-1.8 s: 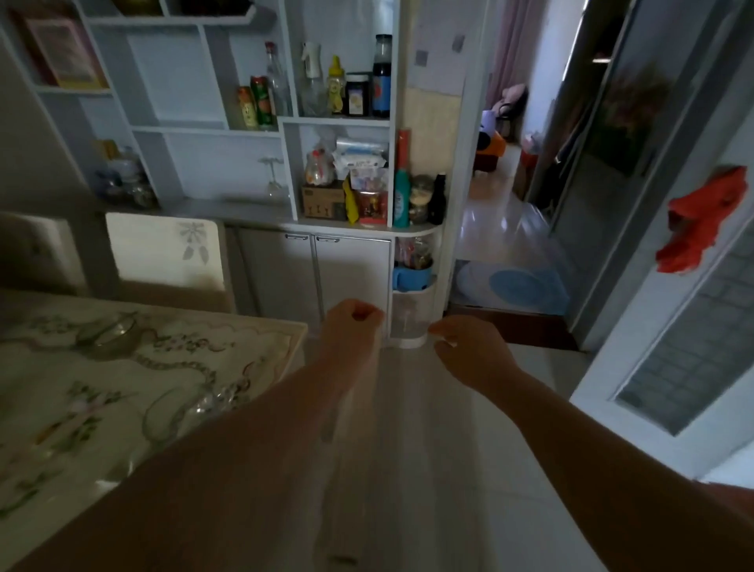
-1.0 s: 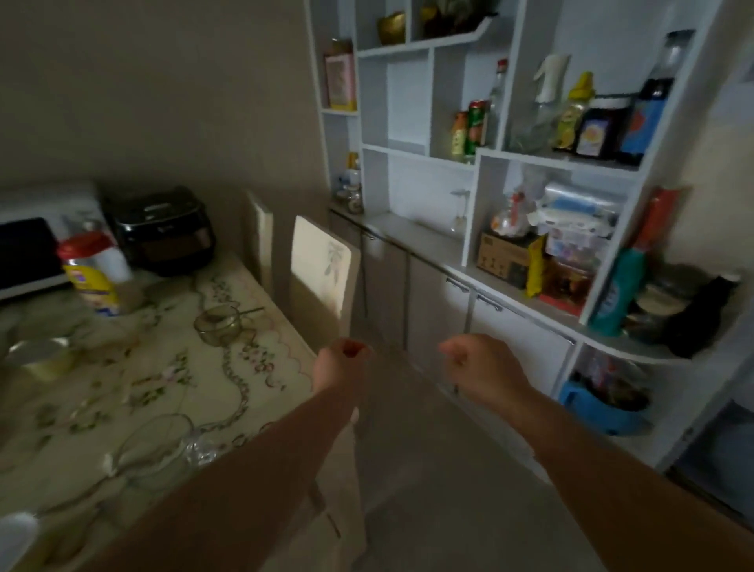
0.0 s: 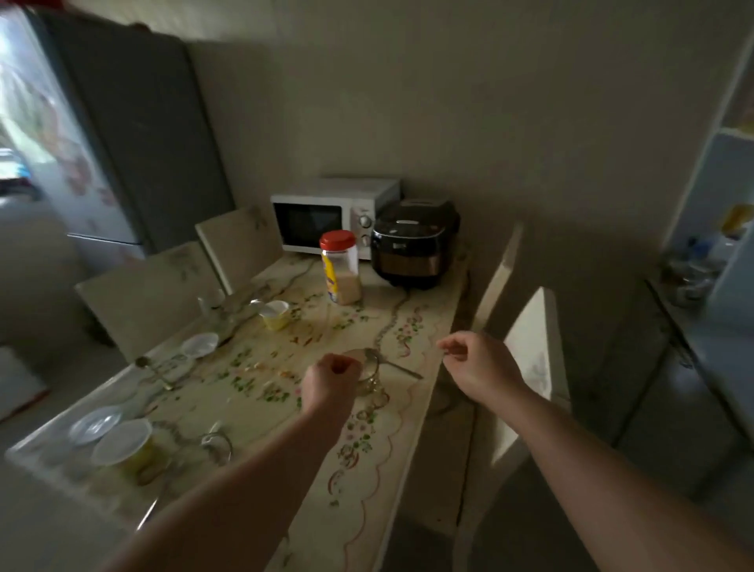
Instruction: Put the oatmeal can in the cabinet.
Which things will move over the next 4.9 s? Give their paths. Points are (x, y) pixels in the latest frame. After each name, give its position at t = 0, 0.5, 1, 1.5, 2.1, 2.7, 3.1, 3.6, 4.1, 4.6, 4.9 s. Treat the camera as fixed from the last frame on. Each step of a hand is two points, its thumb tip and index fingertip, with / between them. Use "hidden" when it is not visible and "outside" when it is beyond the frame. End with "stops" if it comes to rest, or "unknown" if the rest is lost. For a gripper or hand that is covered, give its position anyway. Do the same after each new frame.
oatmeal jar with red lid and yellow label: (341, 268) (341, 268) (341, 268) (341, 258) (346, 261) (347, 276) (373, 289) (529, 279) (747, 233) outside outside
left hand: (356, 361)/(358, 363) (299, 310)/(300, 312) (301, 271)/(299, 272) (322, 273)/(322, 273) (314, 287)/(314, 286) (318, 270)/(314, 283) (342, 280)/(357, 306) (491, 264)/(507, 289) (686, 221)/(697, 263) outside outside
right hand: (443, 352)/(437, 339) (380, 303)/(376, 298) (349, 277)/(355, 267) (325, 271)/(360, 253) (333, 266)/(361, 258) (359, 256)/(354, 268) (391, 269)/(378, 278) (557, 263)/(545, 271) outside outside outside

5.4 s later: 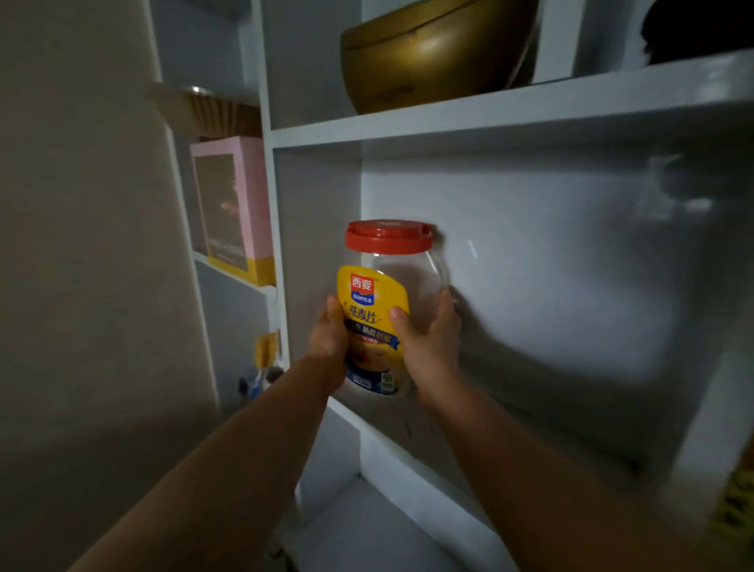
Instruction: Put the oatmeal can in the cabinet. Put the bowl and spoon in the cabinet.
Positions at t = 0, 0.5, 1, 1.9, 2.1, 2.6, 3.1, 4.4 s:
oatmeal jar with red lid and yellow label: (389, 307) (369, 302) (378, 304) hidden hidden hidden hidden hidden
left hand: (332, 297)/(358, 306) (320, 315)/(323, 318) (252, 371)/(264, 378) unknown
right hand: (391, 308)/(445, 284) (373, 308)/(428, 284) (333, 367)/(356, 347) unknown

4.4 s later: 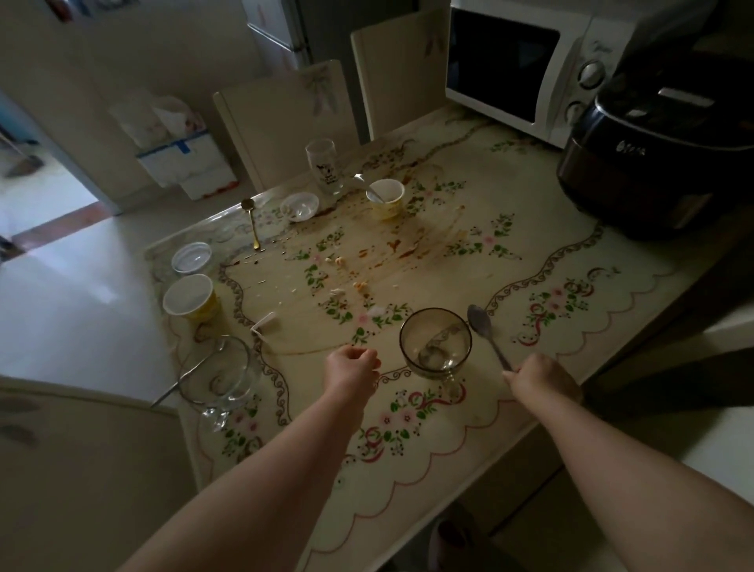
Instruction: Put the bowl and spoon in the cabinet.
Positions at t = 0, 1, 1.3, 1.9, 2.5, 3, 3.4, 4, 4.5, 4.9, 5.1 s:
silver spoon with wide handle: (491, 340) (465, 332) (450, 347) (450, 356) (438, 358) (468, 354) stops
long thin silver spoon: (184, 376) (184, 376) (184, 376) (184, 376) (184, 376) (184, 376) (195, 368) (215, 370) (219, 362) (199, 348) (203, 355)
left hand: (369, 348)/(375, 350) (385, 337)/(391, 340) (374, 343)/(381, 347) (372, 340)/(377, 342) (366, 340)/(372, 342) (234, 346)/(242, 343) (140, 397)/(150, 394) (162, 406)/(165, 411) (157, 390)/(159, 384) (127, 391)/(127, 385) (119, 401)/(124, 393)
right hand: (506, 370)/(524, 374) (489, 359)/(493, 356) (479, 358)/(483, 357) (479, 346)/(479, 343) (453, 331)/(445, 325) (333, 357)/(325, 356) (294, 398)/(284, 392) (286, 397)/(286, 394) (287, 400)/(282, 387) (295, 406)/(282, 377) (296, 413)/(279, 387)

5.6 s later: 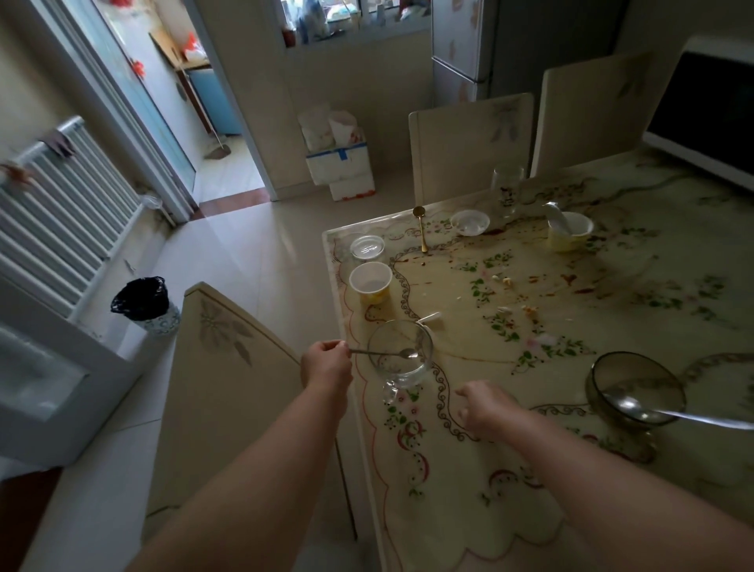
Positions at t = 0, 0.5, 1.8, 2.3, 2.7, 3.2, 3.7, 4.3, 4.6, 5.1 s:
smoky brown glass bowl with handle: (634, 390) (634, 390) (634, 390) (634, 390) (634, 390) (634, 390) (634, 392) (640, 405) (658, 437) (684, 570)
silver spoon with wide handle: (684, 415) (684, 415) (684, 415) (684, 415) (684, 415) (684, 415) (669, 413) (689, 420) (715, 461) outside
clear glass bowl with handle: (401, 351) (401, 351) (399, 346) (463, 332) (530, 350) (549, 366) (539, 379) (522, 367) (528, 375) (554, 430)
long thin silver spoon: (384, 354) (391, 358) (386, 356) (442, 331) (503, 348) (520, 366) (510, 376) (494, 361) (500, 366) (527, 410)
left hand: (341, 343)/(346, 344) (355, 341)/(356, 344) (397, 376)/(410, 390) (449, 357)/(464, 375) (511, 375)/(528, 394) (532, 395)/(549, 414) (524, 405)/(543, 423) (500, 389)/(517, 410) (504, 396)/(520, 419) (520, 442)/(527, 469)
right hand: (468, 408)/(454, 392) (467, 409)/(461, 378) (504, 428)/(487, 411) (583, 454)/(563, 437) (657, 480)/(652, 461) (649, 459)/(647, 442) (645, 427)/(633, 442) (656, 447)/(640, 454) (672, 485)/(648, 489) outside

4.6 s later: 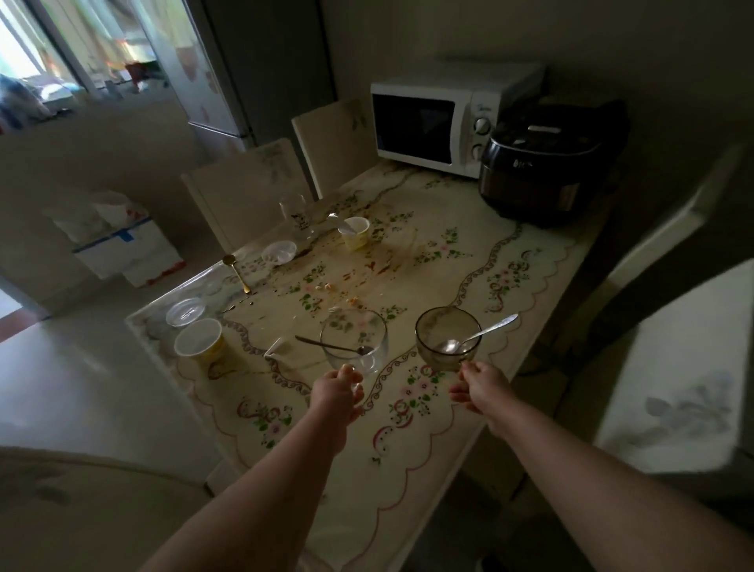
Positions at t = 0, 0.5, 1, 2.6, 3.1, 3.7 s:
smoky brown glass bowl with handle: (448, 337) (489, 405) (550, 488) outside outside outside
silver spoon with wide handle: (478, 334) (530, 416) (600, 517) outside outside outside
clear glass bowl with handle: (355, 341) (384, 373) (437, 424) outside outside outside
long thin silver spoon: (333, 346) (362, 369) (414, 415) outside outside outside
left hand: (345, 367)/(363, 376) (370, 393)/(383, 409) (418, 444)/(426, 462) outside outside outside
right hand: (466, 362)/(456, 373) (506, 444)/(490, 452) (575, 546)/(557, 562) outside outside outside

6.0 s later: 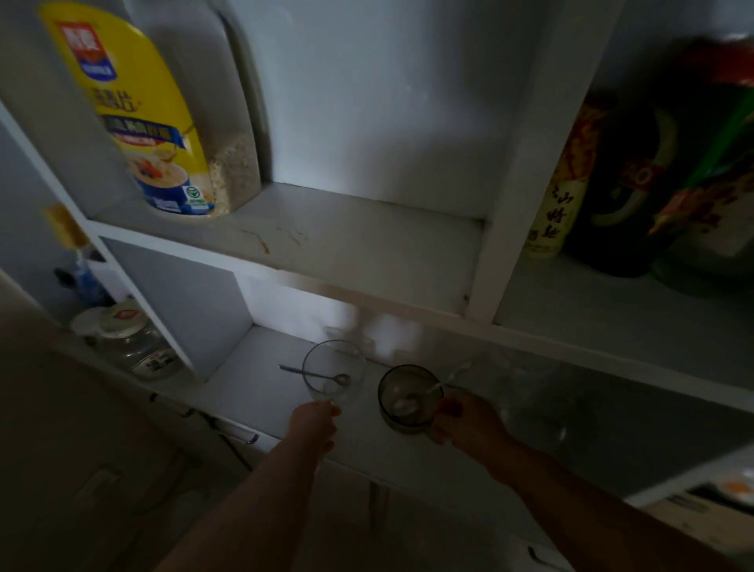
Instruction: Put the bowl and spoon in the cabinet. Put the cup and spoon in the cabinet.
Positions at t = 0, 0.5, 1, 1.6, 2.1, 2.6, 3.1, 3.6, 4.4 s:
smoky brown glass bowl with handle: (411, 399) (403, 383) (403, 383) hidden hidden hidden hidden hidden hidden
silver spoon with wide handle: (432, 388) (453, 378) (453, 378) hidden hidden hidden hidden hidden hidden
left hand: (330, 406)/(339, 410) (298, 413)/(304, 416) (264, 504)/(283, 504) unknown
right hand: (436, 424)/(438, 429) (384, 421)/(382, 418) (345, 483)/(339, 484) unknown

